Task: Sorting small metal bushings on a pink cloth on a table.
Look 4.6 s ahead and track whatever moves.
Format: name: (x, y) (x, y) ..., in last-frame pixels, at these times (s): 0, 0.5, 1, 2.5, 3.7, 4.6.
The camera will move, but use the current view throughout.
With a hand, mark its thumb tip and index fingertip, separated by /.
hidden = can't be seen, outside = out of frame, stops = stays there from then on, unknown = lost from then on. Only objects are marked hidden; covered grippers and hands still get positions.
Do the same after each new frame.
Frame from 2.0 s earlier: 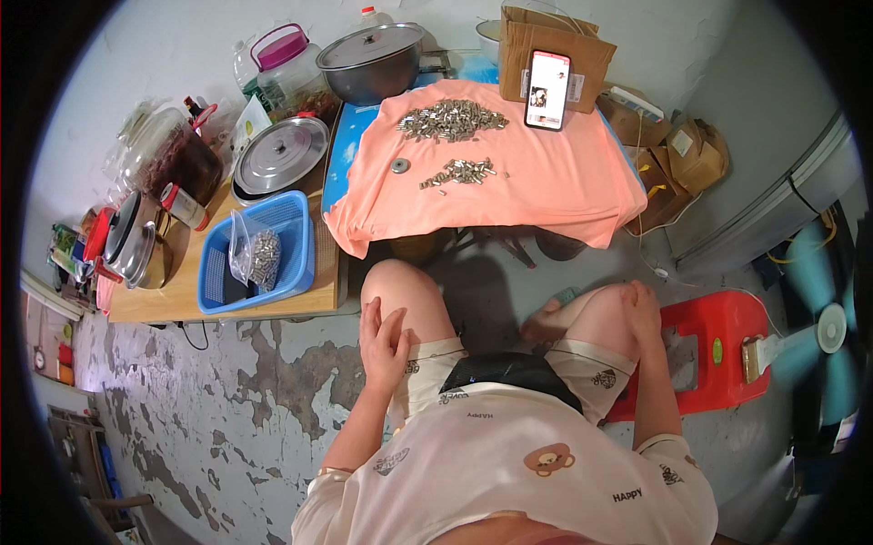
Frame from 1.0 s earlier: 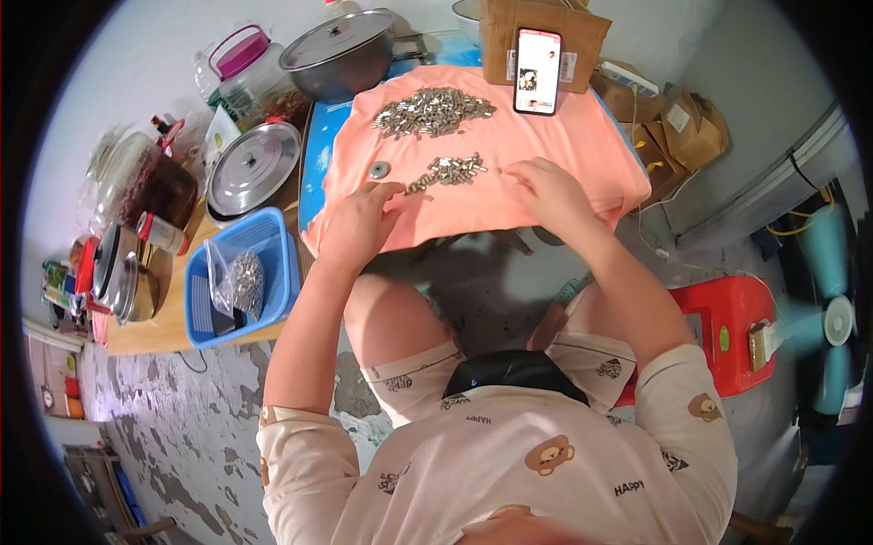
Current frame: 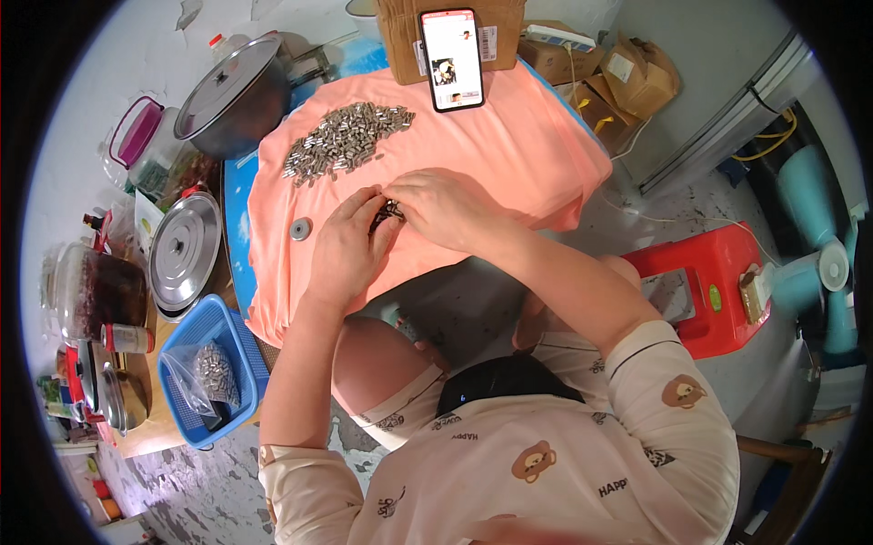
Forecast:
round gray metal ring gauge: (300, 229) (300, 229) hidden hidden (293, 226) (329, 143)
left hand: (395, 221)/(382, 197) (378, 215)/(364, 174) (346, 320)/(335, 199) (551, 348)/(691, 101) (307, 248)/(308, 226) (329, 160)/(334, 140)
right hand: (406, 205)/(395, 194) (417, 187)/(403, 158) (391, 344)/(335, 148) (635, 452)/(698, 160) (441, 147)/(433, 139) (403, 128)/(406, 127)

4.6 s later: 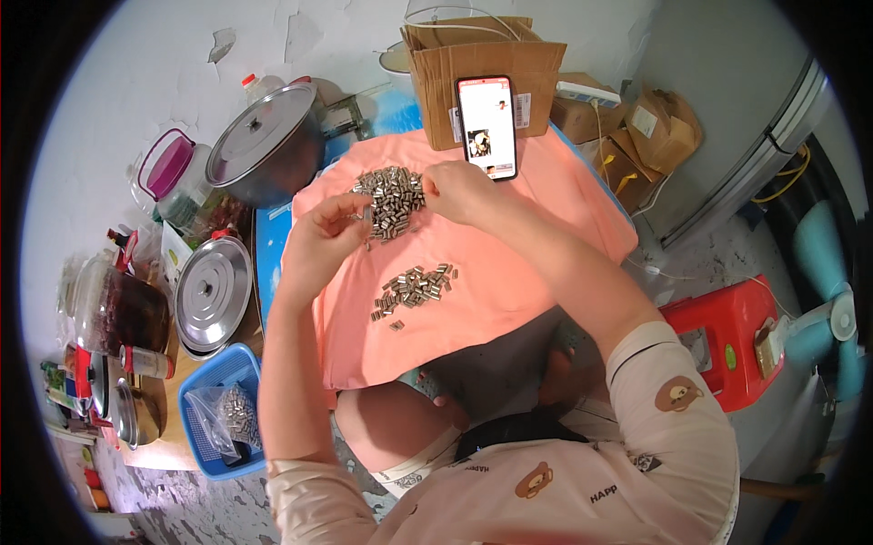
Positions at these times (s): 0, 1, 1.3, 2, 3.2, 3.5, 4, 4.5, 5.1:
round gray metal ring gauge: (366, 214) (392, 211) (390, 212) (388, 214) (392, 214) (389, 216) (410, 231) (431, 255) (426, 248)
left hand: (366, 230)/(370, 209) (391, 222)/(391, 198) (389, 225)/(390, 201) (372, 214)/(384, 200) (390, 223)/(394, 204) (388, 223)/(392, 203) (406, 236)/(414, 217) (426, 268)/(432, 247) (423, 260)/(430, 242)
right hand: (437, 195)/(440, 194) (408, 208)/(406, 204) (408, 210)/(409, 209) (413, 220)/(409, 214) (406, 213)/(407, 210) (404, 215)/(405, 213) (413, 199)/(413, 197) (417, 195)/(419, 192) (423, 211)/(425, 203)

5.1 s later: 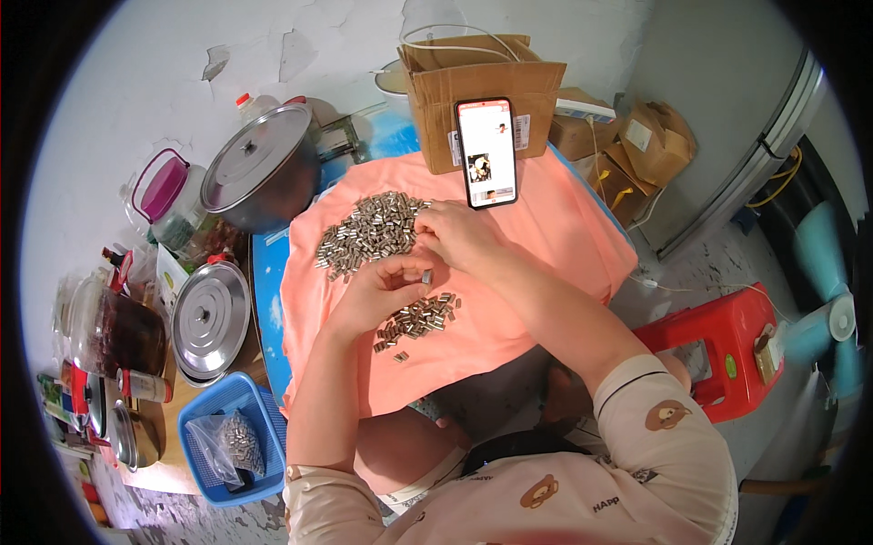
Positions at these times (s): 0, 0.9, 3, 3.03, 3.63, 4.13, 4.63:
round gray metal ring gauge: (427, 277) (407, 256) (428, 279) stops
left hand: (424, 289)/(431, 270) (407, 266)/(411, 245) (426, 292)/(431, 268) stops
right hand: (423, 237)/(424, 229) (420, 227)/(418, 223) (415, 222)/(419, 219) (415, 222)/(419, 219) (414, 226)/(419, 225) (416, 230)/(415, 225) (484, 172)/(479, 166)

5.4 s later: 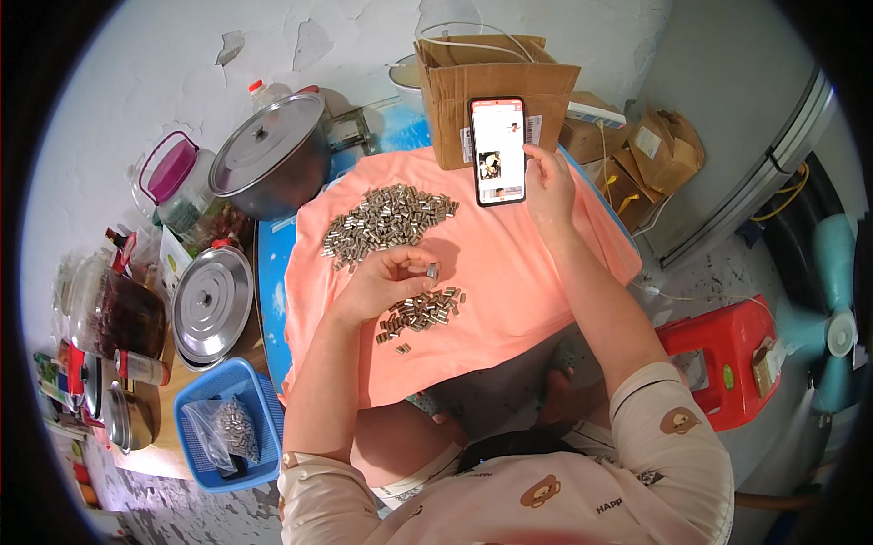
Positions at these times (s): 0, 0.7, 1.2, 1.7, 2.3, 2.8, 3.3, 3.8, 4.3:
right hand: (532, 161)/(525, 148) (531, 161)/(524, 149) (531, 160)/(525, 148) (529, 165)/(521, 158) (528, 162)/(520, 151) (524, 166)/(516, 158) (528, 170)/(520, 165) (523, 174)/(516, 170) (526, 167)/(517, 159)

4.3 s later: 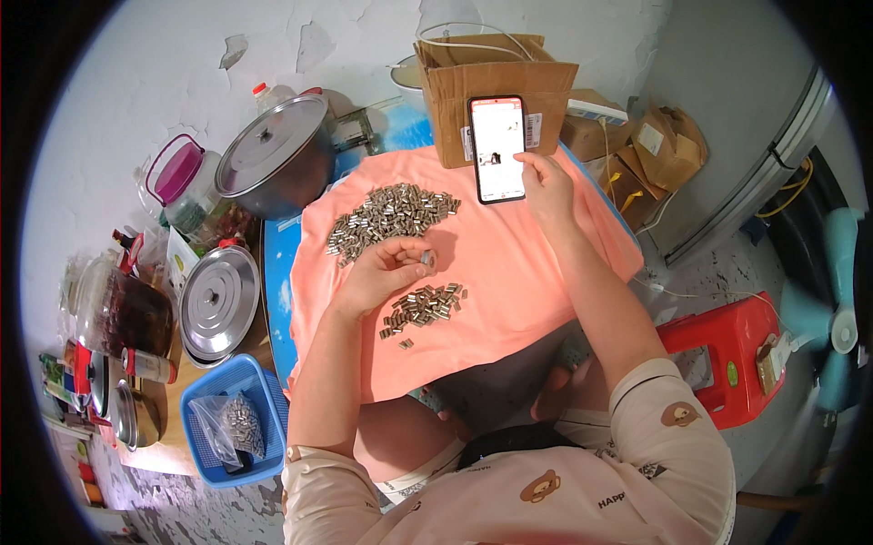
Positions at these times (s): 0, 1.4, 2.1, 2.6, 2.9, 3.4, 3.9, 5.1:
round gray metal ring gauge: (427, 258) (404, 236) (407, 237) (430, 270) (434, 275) (407, 234) (406, 236) (433, 262)
left hand: (423, 269)/(429, 250) (398, 241)/(405, 221) (401, 243)/(408, 225) (427, 281)/(436, 259) (430, 288)/(441, 266) (402, 241)/(407, 223) (404, 244)/(408, 226) (430, 273)/(438, 252)
right hand: (528, 165)/(518, 157) (414, 232)/(412, 232) (417, 237)/(415, 233) (427, 233)/(424, 225) (433, 244)/(429, 238) (422, 233)/(419, 230) (419, 240)/(417, 236) (436, 237)/(430, 229)

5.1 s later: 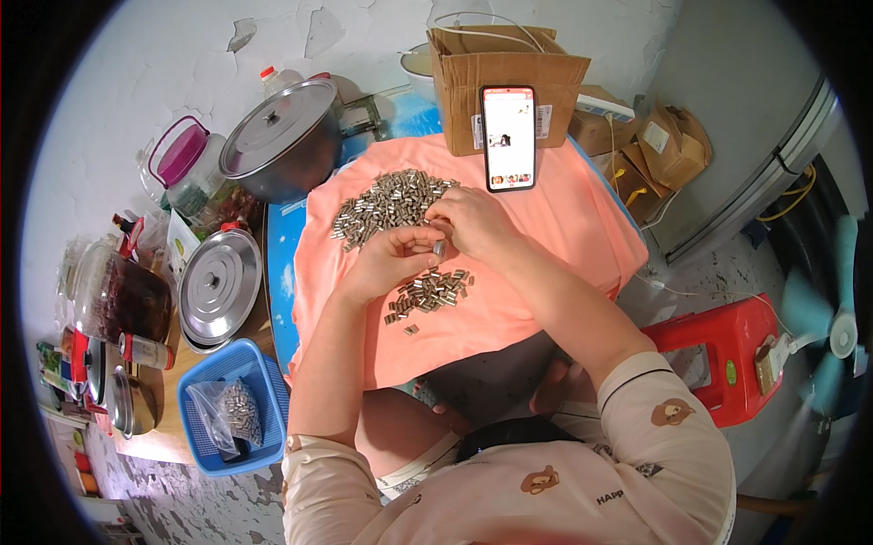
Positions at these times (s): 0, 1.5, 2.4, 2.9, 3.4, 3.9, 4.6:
round gray metal ring gauge: (439, 248) (410, 218) (414, 222) (417, 226) (432, 243) stops
left hand: (437, 259)/(445, 238) (403, 222)/(409, 208) (413, 230)/(417, 210) (416, 233)/(422, 216) (431, 252)/(437, 234) stops

